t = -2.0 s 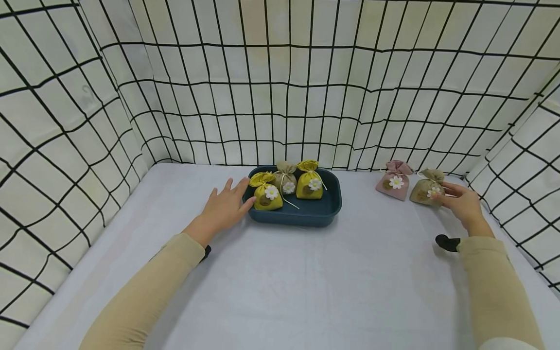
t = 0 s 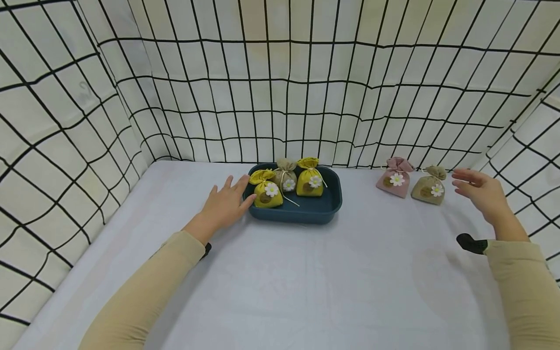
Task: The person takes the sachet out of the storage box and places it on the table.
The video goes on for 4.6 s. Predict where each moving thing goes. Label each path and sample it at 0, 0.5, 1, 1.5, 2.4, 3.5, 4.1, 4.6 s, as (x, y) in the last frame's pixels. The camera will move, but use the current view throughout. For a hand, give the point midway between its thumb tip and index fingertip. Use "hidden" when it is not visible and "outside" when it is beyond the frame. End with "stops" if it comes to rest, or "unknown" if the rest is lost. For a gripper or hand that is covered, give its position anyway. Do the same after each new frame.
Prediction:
right hand: (439, 176) (421, 172) (393, 169) (366, 173) (331, 176) (313, 171) (311, 166) (307, 169)

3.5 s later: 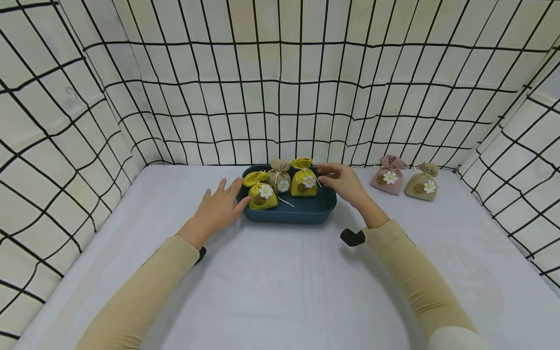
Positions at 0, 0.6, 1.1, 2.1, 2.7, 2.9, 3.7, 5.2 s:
right hand: (307, 172) (305, 167) (301, 169) (296, 178) stops

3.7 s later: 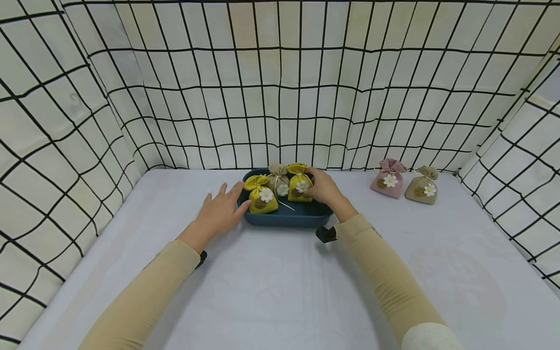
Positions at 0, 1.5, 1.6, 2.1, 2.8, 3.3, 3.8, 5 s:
yellow sachet with white flower: (300, 185) (301, 182) (302, 182) (308, 180) (314, 180) (320, 180) (329, 178) (353, 176)
right hand: (293, 182) (296, 180) (297, 180) (304, 180) (310, 181) (317, 180) (326, 178) (351, 177)

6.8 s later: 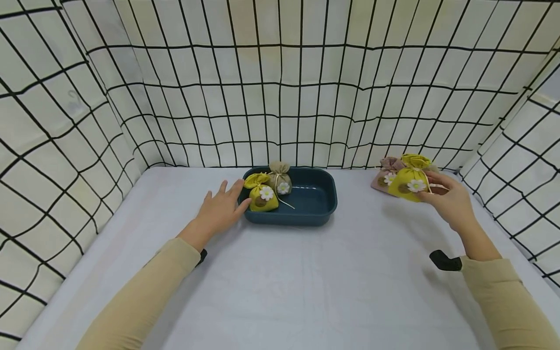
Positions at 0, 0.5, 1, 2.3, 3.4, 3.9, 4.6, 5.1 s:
yellow sachet with white flower: (410, 180) (420, 181) (429, 182) (446, 183) (462, 189) (456, 193) stops
right hand: (407, 181) (417, 182) (428, 183) (446, 185) (459, 190) (454, 194) stops

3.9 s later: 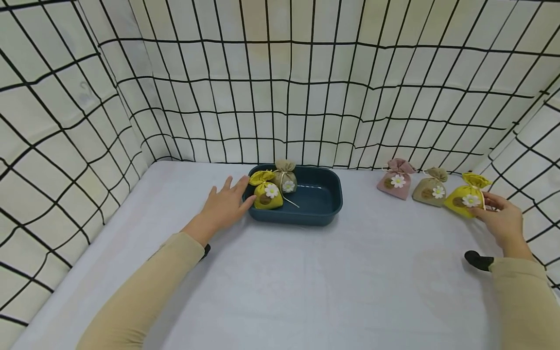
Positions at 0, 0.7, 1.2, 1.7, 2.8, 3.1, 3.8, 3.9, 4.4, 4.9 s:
right hand: (463, 199) (462, 199) (465, 200) (471, 203) (466, 178) (446, 179) (412, 176) (404, 176) (370, 179) (343, 181)

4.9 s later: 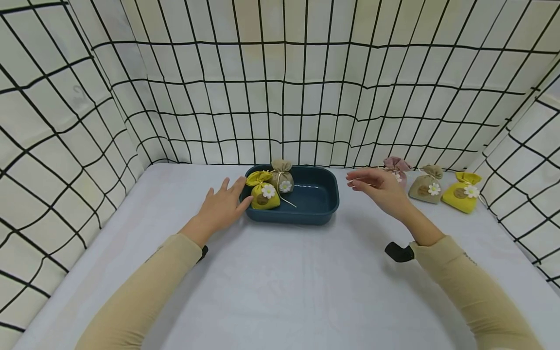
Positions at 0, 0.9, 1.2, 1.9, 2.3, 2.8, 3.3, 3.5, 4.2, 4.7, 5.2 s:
yellow sachet with white flower: (263, 193) (263, 193) (263, 193) (263, 193) (263, 193) (263, 192) (261, 194) (260, 194) (261, 194) (261, 193) (275, 193)
right hand: (339, 180) (295, 187) (283, 188) (267, 189) (263, 191) (260, 192) (257, 195) (255, 196) (254, 196) (256, 194) (269, 192)

